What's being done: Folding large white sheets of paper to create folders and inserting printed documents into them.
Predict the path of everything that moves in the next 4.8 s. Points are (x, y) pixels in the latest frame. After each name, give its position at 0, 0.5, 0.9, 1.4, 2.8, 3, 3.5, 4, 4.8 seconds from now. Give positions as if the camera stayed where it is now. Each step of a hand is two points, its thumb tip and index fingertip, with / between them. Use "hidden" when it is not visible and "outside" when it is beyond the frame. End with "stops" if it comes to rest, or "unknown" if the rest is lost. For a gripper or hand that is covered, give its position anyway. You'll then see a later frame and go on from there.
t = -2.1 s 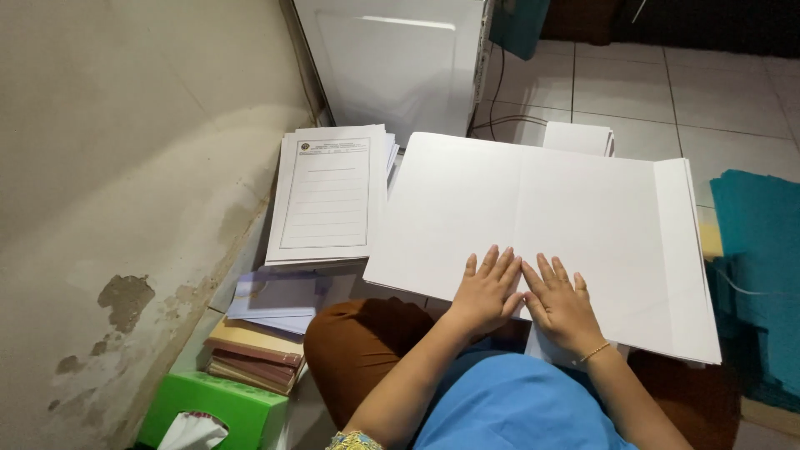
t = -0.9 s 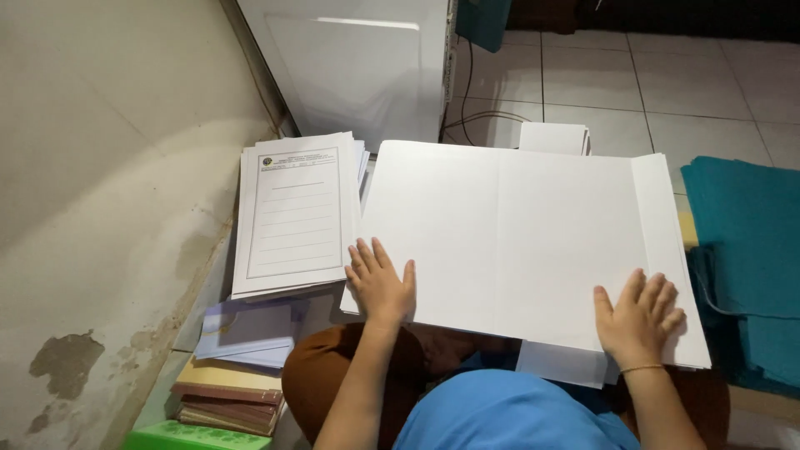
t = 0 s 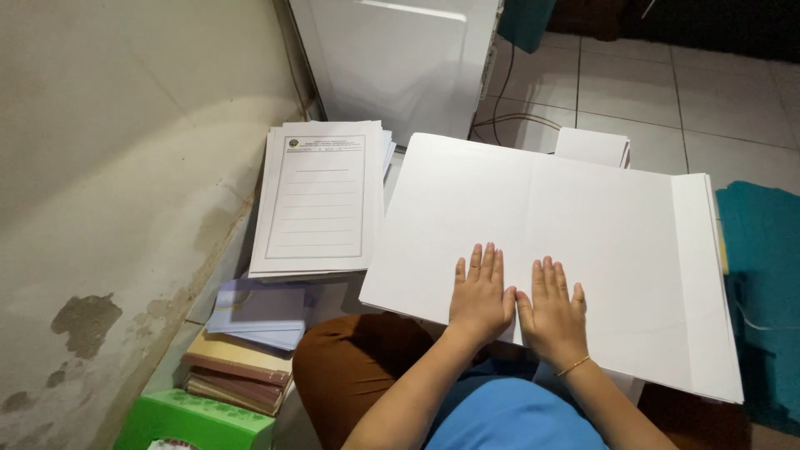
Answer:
white paper folder with printed cover: (318, 198) (318, 198) (310, 208) (309, 207) (630, 254) (617, 278) (612, 275) (604, 273) (549, 259)
left hand: (513, 289)/(498, 254) (297, 251)/(270, 244) (289, 270)/(252, 272) (284, 266)/(244, 260) (537, 349)/(520, 294) (537, 357)/(515, 309) (569, 373)/(529, 335) (533, 338)/(538, 321) (501, 321)/(493, 338)
right hand: (517, 295)/(535, 264) (412, 283)/(411, 244) (334, 268)/(341, 250) (336, 274)/(339, 258) (681, 384)/(690, 360) (682, 390)/(686, 367) (680, 377)/(684, 352) (661, 367)/(699, 351) (648, 349)/(703, 337)

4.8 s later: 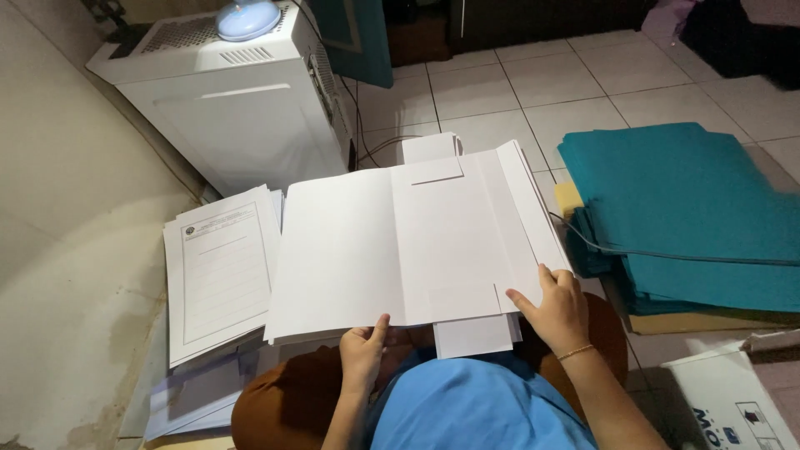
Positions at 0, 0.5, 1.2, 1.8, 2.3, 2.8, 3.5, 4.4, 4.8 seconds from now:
left hand: (385, 316)/(388, 334) (429, 279)/(405, 253) (439, 281)/(408, 255) (436, 283)/(407, 256) (422, 282)/(403, 255) stops
right hand: (509, 291)/(546, 264) (464, 314)/(480, 274) (503, 296)/(531, 263) (484, 245)/(514, 218) (473, 168)/(489, 146) (493, 253)/(508, 223) (453, 340)/(462, 277) (480, 219)/(502, 194) (470, 173)/(490, 154)

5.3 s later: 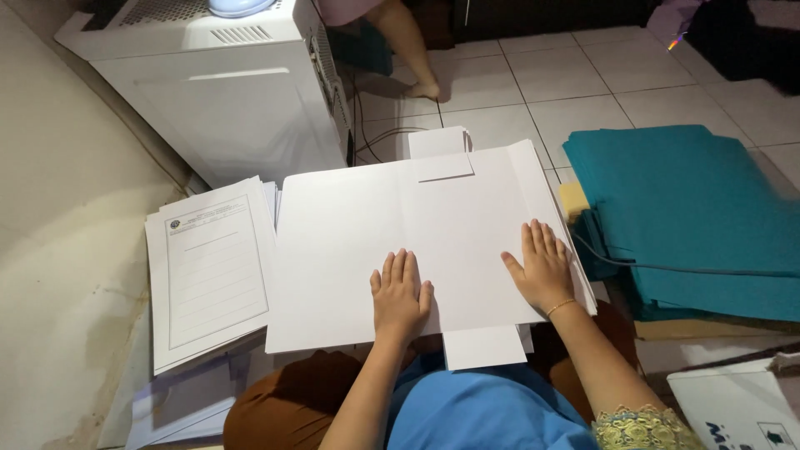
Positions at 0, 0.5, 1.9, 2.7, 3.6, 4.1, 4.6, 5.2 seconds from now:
right hand: (503, 253)/(526, 227) (466, 314)/(485, 277) (482, 177)/(501, 153) (432, 339)/(437, 289) (498, 239)/(519, 215) (479, 183)/(500, 165) (497, 298)/(523, 265) (447, 333)/(455, 285)

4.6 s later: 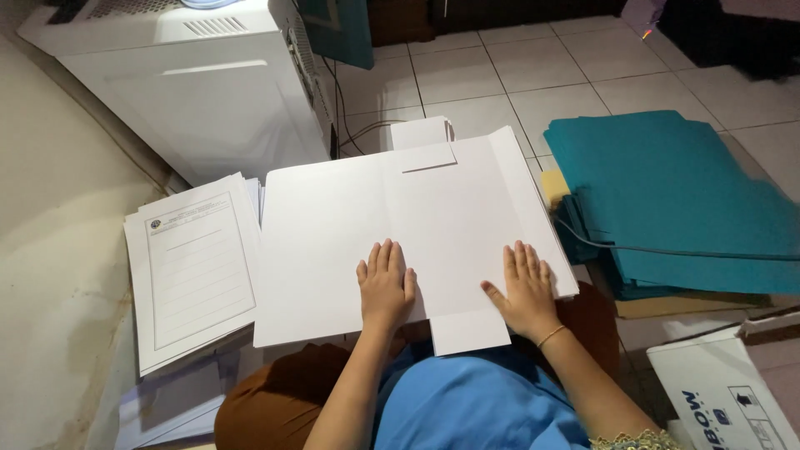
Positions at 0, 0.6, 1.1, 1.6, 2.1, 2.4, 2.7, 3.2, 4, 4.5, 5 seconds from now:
left hand: (411, 271)/(397, 246) (409, 271)/(395, 246) (411, 272)/(397, 247) (408, 276)/(392, 249) (411, 272)/(397, 247) (411, 272)/(398, 248) (412, 273)/(397, 247) (434, 241)/(398, 214) (410, 134)/(398, 142) (463, 155)/(452, 134) (421, 186)/(382, 169)
right hand: (482, 282)/(506, 250) (434, 319)/(441, 272) (468, 203)/(490, 179) (463, 176)/(481, 151) (484, 282)/(509, 251) (439, 347)/(442, 283) (443, 342)/(443, 287) (476, 330)/(480, 286) (474, 335)/(483, 299) (477, 327)/(483, 299) (473, 328)/(482, 294)

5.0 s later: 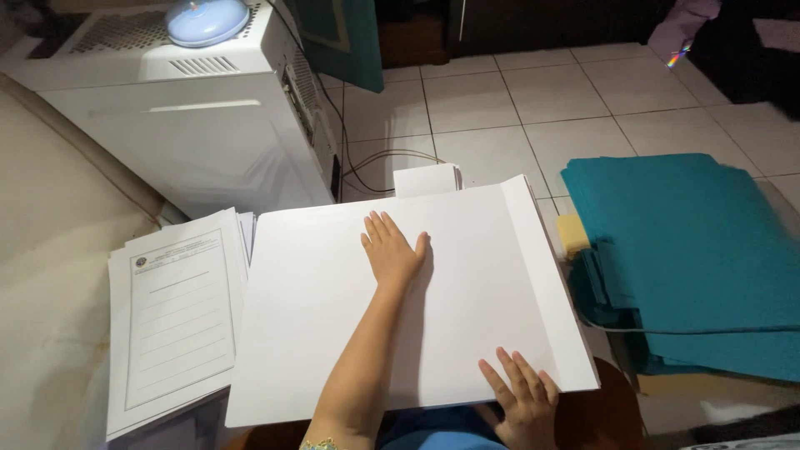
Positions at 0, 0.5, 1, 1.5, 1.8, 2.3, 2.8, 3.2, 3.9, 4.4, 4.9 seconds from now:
left hand: (423, 236)/(382, 215) (430, 380)/(393, 339) (423, 248)/(384, 224) (476, 212)/(456, 184) (419, 211)/(395, 186) (423, 304)/(388, 272) (430, 374)/(392, 332) (425, 239)/(385, 218) (416, 221)/(389, 196) (426, 336)/(391, 300) (432, 350)/(392, 310)

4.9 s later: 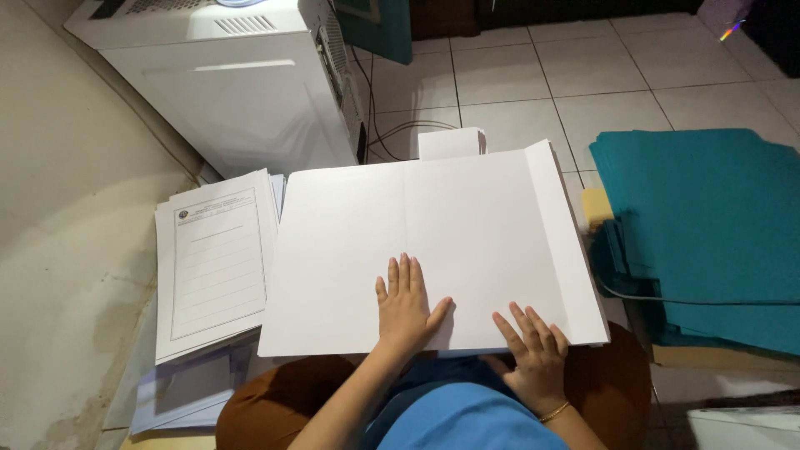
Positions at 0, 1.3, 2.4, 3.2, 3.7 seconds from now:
left hand: (448, 299)/(412, 261) (439, 197)/(410, 172) (440, 193)/(405, 171) (444, 183)/(413, 160) (447, 310)/(414, 271)

